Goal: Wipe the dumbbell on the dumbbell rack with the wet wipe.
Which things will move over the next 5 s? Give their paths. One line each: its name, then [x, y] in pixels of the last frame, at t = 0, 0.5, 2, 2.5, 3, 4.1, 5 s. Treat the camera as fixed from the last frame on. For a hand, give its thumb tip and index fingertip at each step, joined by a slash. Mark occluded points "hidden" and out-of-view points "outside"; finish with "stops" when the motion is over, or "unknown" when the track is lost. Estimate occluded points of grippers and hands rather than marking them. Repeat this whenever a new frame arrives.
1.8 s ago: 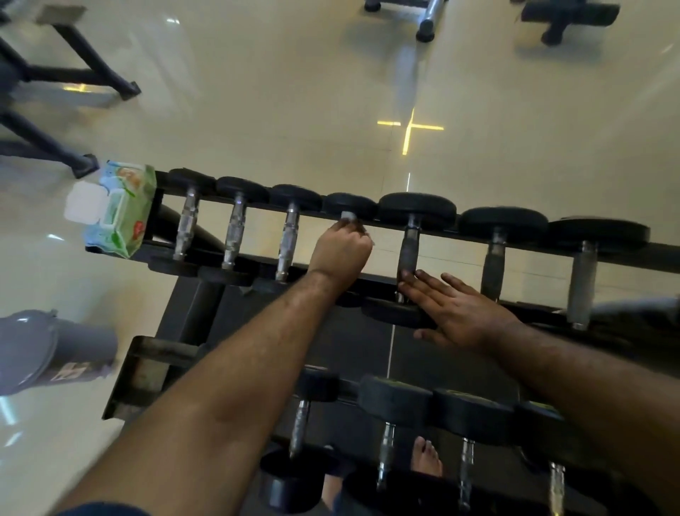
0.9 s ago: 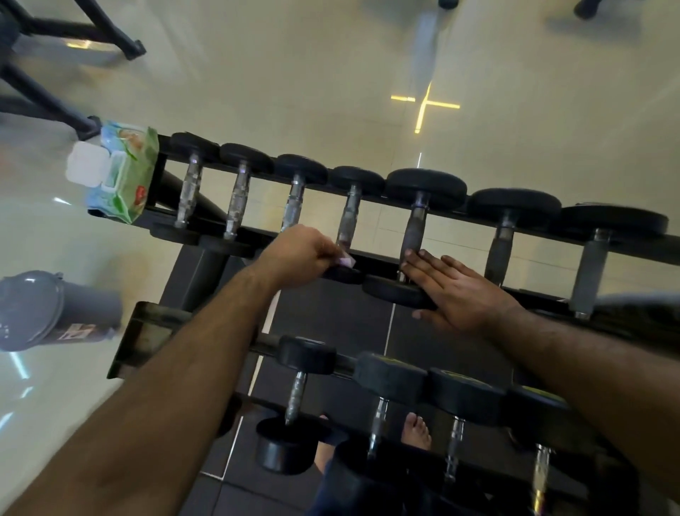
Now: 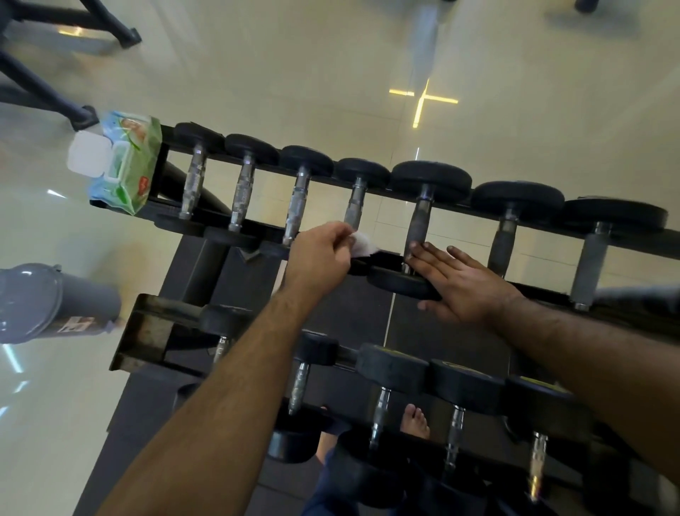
white wet wipe: [361, 245] [256, 270] [328, 197] [364, 189] [359, 222] [366, 194] [376, 262]
left hand: [348, 237]/[350, 231] [240, 273]/[247, 260] [331, 193]/[331, 194] [364, 223]/[368, 209] [355, 216]/[360, 211] [360, 206]/[366, 189] [366, 251]/[369, 247]
right hand: [419, 299]/[410, 251] [307, 276]/[310, 252] [407, 299]/[404, 249] [402, 317]/[406, 247] [401, 322]/[404, 248] [400, 322]/[405, 248] [420, 263]/[413, 259]

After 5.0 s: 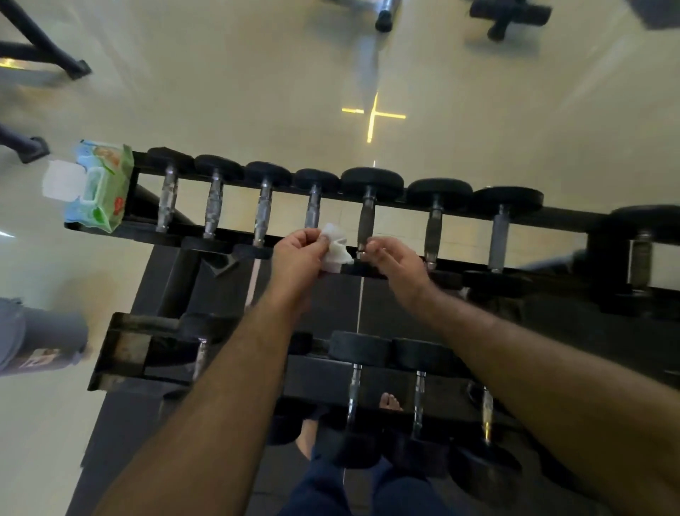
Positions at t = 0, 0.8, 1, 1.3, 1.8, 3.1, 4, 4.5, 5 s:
white wet wipe: [335, 248] [455, 252] [425, 260] [374, 247] [379, 200] hidden hidden [390, 256] [294, 254]
left hand: [326, 239]/[328, 236] [464, 260]/[452, 248] [422, 250]/[410, 242] [364, 237]/[363, 235] [379, 204]/[382, 200] [390, 248]/[393, 250] [372, 210]/[375, 211] [390, 250]/[392, 253] [283, 247]/[288, 244]
right hand: [366, 241]/[364, 244] [461, 236]/[453, 243] [442, 239]/[439, 240] [406, 255]/[427, 214] [397, 265]/[434, 211] [402, 261]/[420, 221] [399, 264]/[418, 222] [400, 264]/[419, 221] [331, 277]/[338, 249]

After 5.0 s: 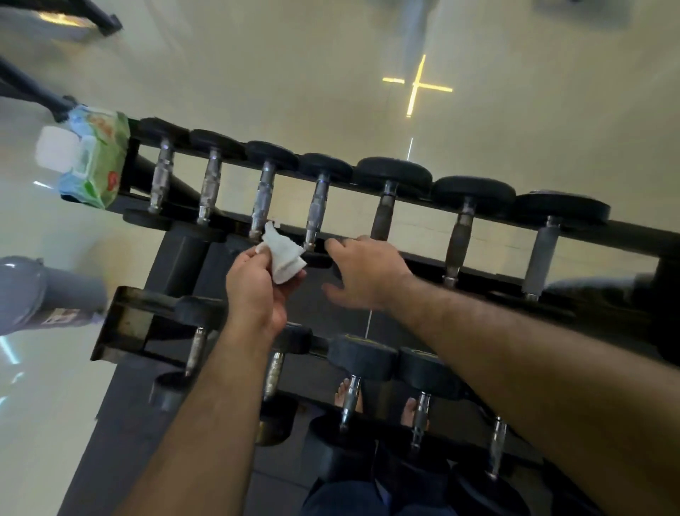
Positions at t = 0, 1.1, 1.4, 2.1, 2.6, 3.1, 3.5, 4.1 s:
white wet wipe: [283, 254] [335, 253] [360, 199] [388, 189] [386, 195] [360, 232] [390, 236] [358, 233]
left hand: [268, 247]/[278, 242] [319, 240]/[319, 238] [353, 194]/[347, 193] [390, 220]/[402, 220] [377, 190]/[387, 191] [361, 221]/[356, 218] [389, 225]/[382, 222] [363, 222]/[368, 216]
right hand: [321, 287]/[334, 253] [406, 262]/[438, 222] [406, 271]/[469, 218] [406, 276]/[471, 217] stops

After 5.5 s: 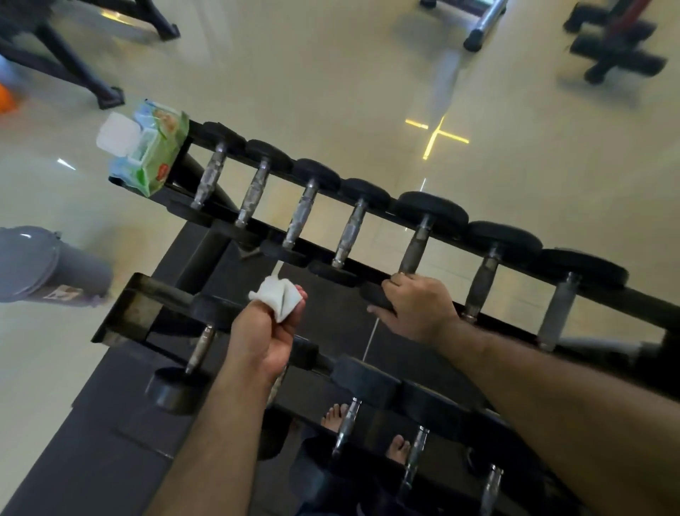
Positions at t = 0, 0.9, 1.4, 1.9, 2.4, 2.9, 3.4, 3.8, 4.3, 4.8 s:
white wet wipe: [277, 295] [418, 222] [426, 267] [401, 275] [445, 254] [438, 232] [409, 288] [417, 255] [476, 271] [554, 301]
left hand: [279, 280]/[289, 281] [418, 220]/[417, 228] [418, 270]/[428, 270] [396, 271]/[397, 272] [434, 259]/[446, 254] [429, 249]/[440, 245] [418, 280]/[419, 282] [408, 239]/[407, 236] [485, 261]/[477, 254] [553, 295]/[549, 290]
right hand: [370, 305]/[389, 292] [430, 303]/[476, 265] [425, 308]/[468, 265] [424, 310]/[468, 267] [419, 316]/[467, 271] [417, 319]/[467, 269] [417, 320]/[466, 270] [417, 317]/[466, 269] [492, 271]/[487, 266] [576, 307]/[574, 300]

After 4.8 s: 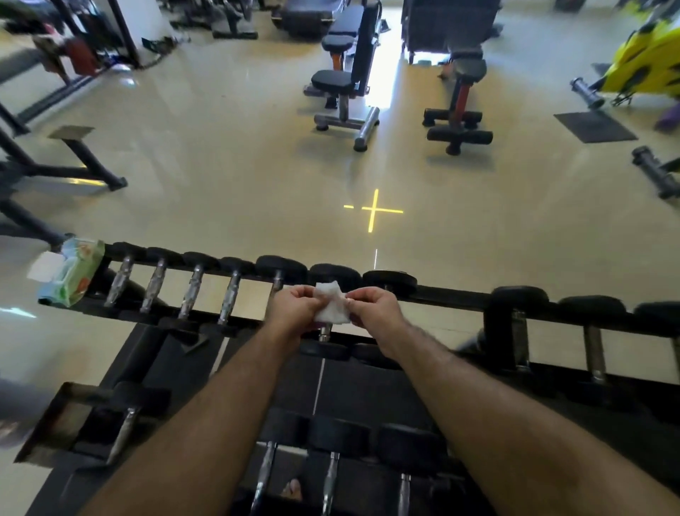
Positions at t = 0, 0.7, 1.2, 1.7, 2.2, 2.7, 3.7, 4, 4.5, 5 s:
white wet wipe: [331, 303] [318, 287] [344, 295] [333, 290] [325, 336] [337, 333] [284, 312] [252, 319] [259, 329] [312, 306]
left hand: [328, 299]/[327, 297] [322, 290]/[320, 292] [337, 311]/[342, 308] [325, 288]/[327, 291] [322, 328]/[324, 329] [335, 326]/[332, 328] [278, 307]/[278, 309] [246, 315]/[246, 314] [253, 326]/[253, 325] [309, 299]/[305, 297]
right hand: [345, 303]/[345, 299] [346, 339]/[388, 296] [347, 346]/[387, 297] [340, 345]/[386, 296] [337, 348]/[384, 296] [336, 348]/[384, 296] [309, 354]/[328, 305] [303, 352]/[308, 344] [302, 360]/[316, 345] [345, 330]/[379, 294]

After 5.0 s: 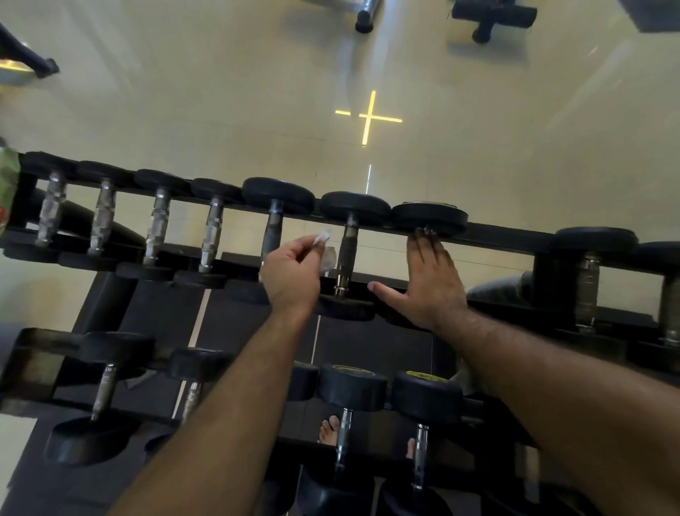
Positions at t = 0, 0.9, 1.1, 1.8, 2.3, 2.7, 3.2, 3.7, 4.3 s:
white wet wipe: [325, 250] [379, 232] [360, 232] [348, 243] [344, 283] [361, 232] [317, 256] [242, 284] [255, 291]
left hand: [321, 241]/[315, 237] [368, 245]/[376, 244] [358, 270]/[358, 270] [338, 257]/[351, 251] [339, 279]/[345, 278] [356, 237]/[363, 236] [310, 247]/[311, 243] [231, 279]/[235, 270] [243, 286]/[245, 278]
right hand: [370, 282]/[414, 231] [371, 288]/[430, 236] [372, 287]/[430, 236] [365, 291]/[430, 236] [362, 299]/[428, 236] [363, 297]/[428, 235] [363, 296]/[417, 234] [313, 302]/[316, 293] [317, 320]/[329, 298]

